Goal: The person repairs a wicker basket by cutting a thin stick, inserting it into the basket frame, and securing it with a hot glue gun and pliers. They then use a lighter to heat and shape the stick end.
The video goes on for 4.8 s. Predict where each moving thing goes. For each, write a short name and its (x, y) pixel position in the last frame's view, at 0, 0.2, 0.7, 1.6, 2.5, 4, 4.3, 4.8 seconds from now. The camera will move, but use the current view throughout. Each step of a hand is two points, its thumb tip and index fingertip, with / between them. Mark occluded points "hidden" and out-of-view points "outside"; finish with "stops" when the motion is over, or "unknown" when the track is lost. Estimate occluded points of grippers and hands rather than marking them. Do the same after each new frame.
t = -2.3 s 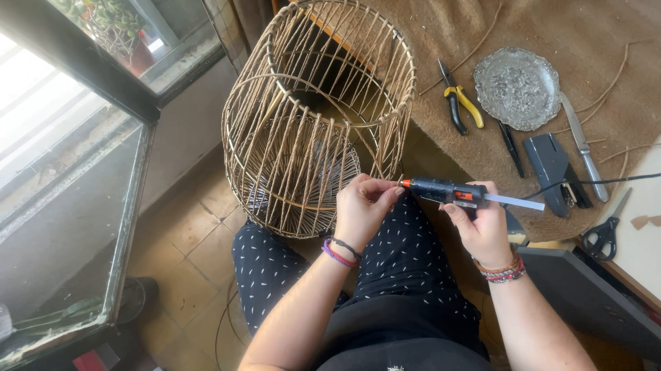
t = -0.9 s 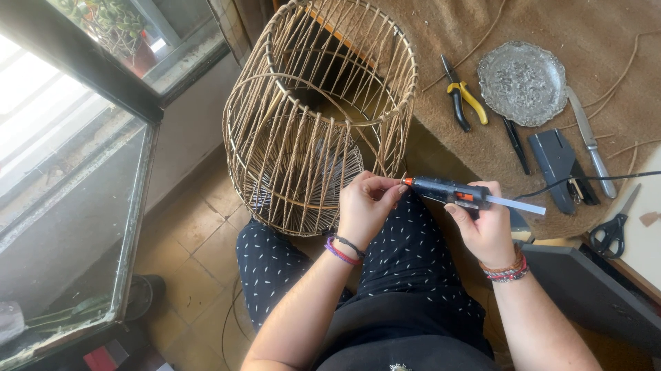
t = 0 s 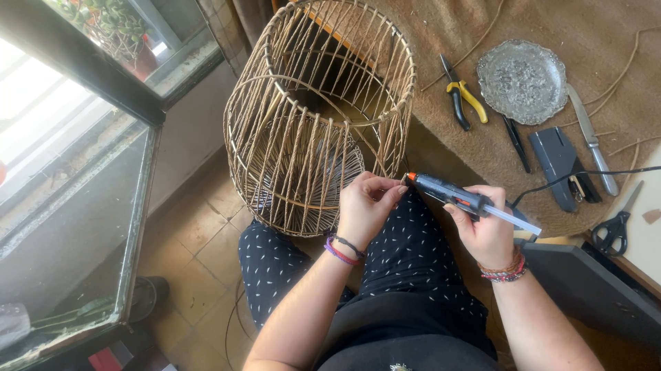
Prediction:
black hot glue gun with orange tip: (454, 196) (454, 195) (550, 99) (543, 101) stops
thin wicker strand: (382, 165) (382, 165) (382, 167) (384, 191) stops
left hand: (402, 189)/(397, 183) (402, 190)/(398, 184) (402, 192)/(399, 192) (394, 217)/(390, 211) (383, 206)/(377, 198) (388, 204)/(381, 198) stops
right hand: (451, 204)/(473, 189) (449, 203)/(472, 189) (541, 115)/(566, 109) (381, 176)/(377, 177) (385, 179)/(389, 175) stops

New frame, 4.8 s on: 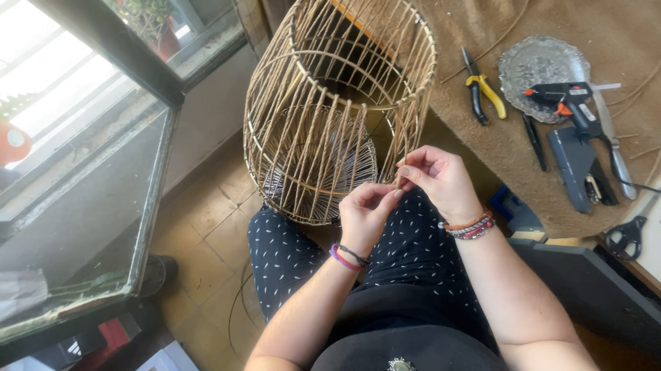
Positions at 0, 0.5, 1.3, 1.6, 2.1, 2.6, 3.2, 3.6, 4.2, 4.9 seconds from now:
yellow and black pliers: (476, 81) (477, 84) (447, 197) (437, 194) (435, 194) (437, 196) (438, 197) (437, 197) (438, 197) (425, 196)
thin wicker strand: (399, 181) (402, 180) (401, 183) (401, 183) (402, 183) (400, 183) (400, 187) (396, 195) (401, 191) (398, 185)
left hand: (401, 193)/(396, 188) (403, 192)/(400, 190) (404, 192)/(400, 189) (404, 193)/(398, 190) (402, 196)/(398, 191) (398, 196)/(395, 201) (386, 198)/(391, 196) (389, 203)/(379, 209) (379, 194)/(396, 177) (398, 193)/(395, 195)
right hand: (399, 168)/(403, 165) (464, 120)/(490, 93) (458, 208)/(439, 185) (450, 202)/(431, 181) (449, 196)/(437, 184) (449, 201)/(436, 188) (446, 202)/(434, 187) (444, 202)/(432, 186) (442, 202)/(431, 186) (431, 200)/(422, 188)

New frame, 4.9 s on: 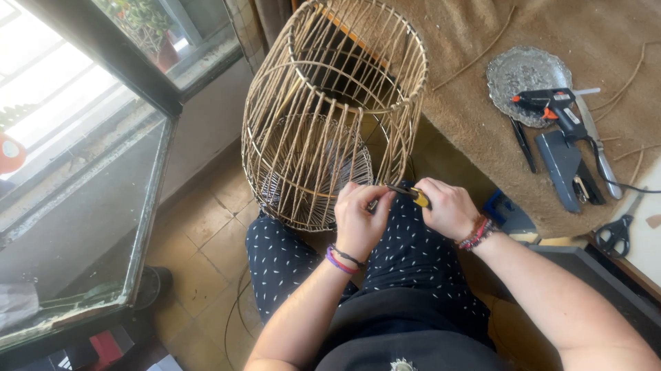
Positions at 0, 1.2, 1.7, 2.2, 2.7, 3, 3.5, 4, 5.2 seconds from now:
yellow and black pliers: (419, 197) (416, 200) (419, 200) (422, 200) (484, 124) (480, 116) stops
dark gray stapler: (566, 169) (566, 169) (566, 169) (566, 169) (566, 169) (566, 169) (561, 172) (459, 193) (411, 202)
thin wicker strand: (393, 185) (389, 188) (393, 183) (398, 181) (400, 180) (402, 178) (406, 179) (389, 184) (381, 185)
left hand: (393, 193)/(390, 195) (389, 197)/(389, 196) (390, 198)/(391, 191) (394, 200)/(396, 189) (392, 193)/(393, 184) (394, 192)/(395, 186) (401, 191)/(402, 187) (384, 195)/(387, 193) (376, 197)/(379, 198)
right hand: (426, 201)/(416, 190) (423, 208)/(412, 190) (421, 209)/(411, 193) (425, 209)/(414, 195) (475, 138)/(497, 124) (500, 143)/(520, 132) (554, 188)/(584, 191) (439, 233)/(425, 201) (415, 213)/(411, 191)

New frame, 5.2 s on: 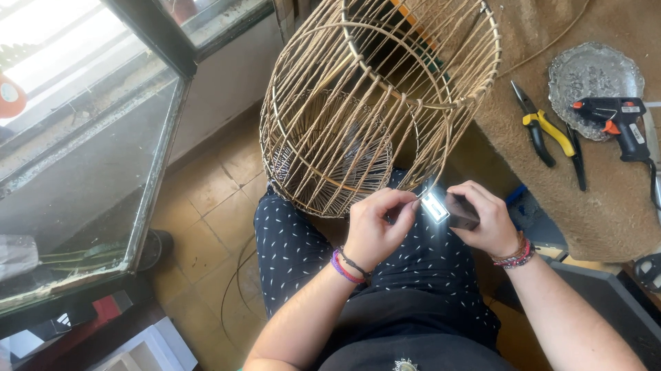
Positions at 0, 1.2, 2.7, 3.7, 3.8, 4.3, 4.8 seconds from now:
dark gray stapler: (446, 207) (604, 190) (630, 200) stops
thin wicker strand: (423, 190) (435, 183) (437, 188) stops
left hand: (416, 202)/(418, 203) (429, 197)/(431, 196) (427, 197)/(432, 196) (427, 198)/(434, 198) stops
right hand: (445, 218)/(445, 194) (578, 204)/(613, 206) (438, 191)/(435, 177) (447, 190)/(435, 182) (442, 191)/(434, 182) stops

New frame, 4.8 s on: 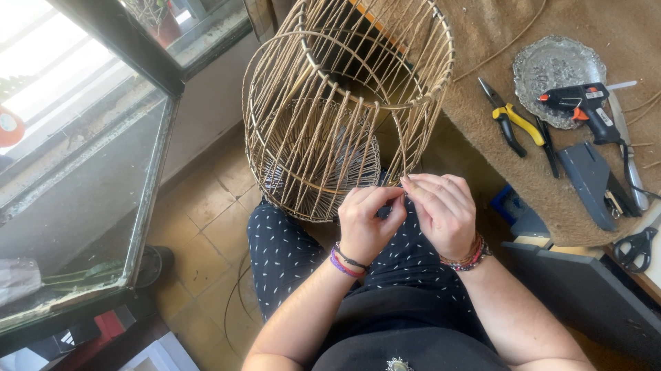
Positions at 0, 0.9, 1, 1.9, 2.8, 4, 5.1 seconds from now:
slim black tweezers: (548, 147) (548, 147) (548, 147) (548, 147) (557, 172) (453, 200) (446, 195)
left hand: (401, 195)/(403, 196) (401, 198)/(406, 195) (400, 200)/(405, 197) (405, 194)/(404, 190) (409, 194)/(412, 184) (412, 191)/(409, 179) (410, 191)/(411, 184)
right hand: (410, 189)/(400, 181) (407, 193)/(410, 187) (409, 194)/(406, 192) (470, 189)/(467, 183) (554, 198)/(562, 194) (446, 217)/(440, 206) (452, 214)/(440, 206)

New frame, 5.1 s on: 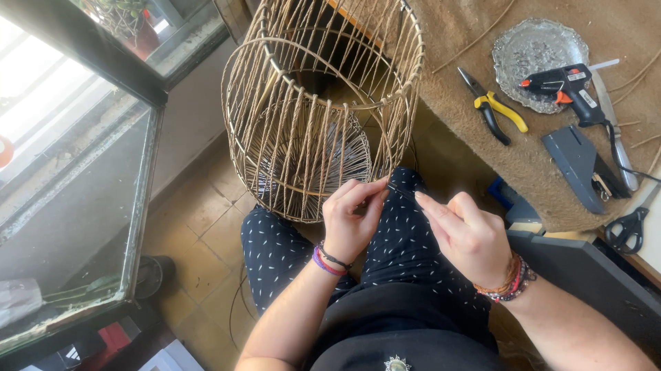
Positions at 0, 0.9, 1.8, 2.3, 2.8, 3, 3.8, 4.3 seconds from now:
right hand: (433, 210)/(419, 203) (427, 203)/(409, 200) (425, 202)/(408, 197) (416, 203)/(411, 191) (417, 202)/(410, 193) (426, 202)/(407, 200) (420, 208)/(409, 198) (425, 204)/(406, 199)

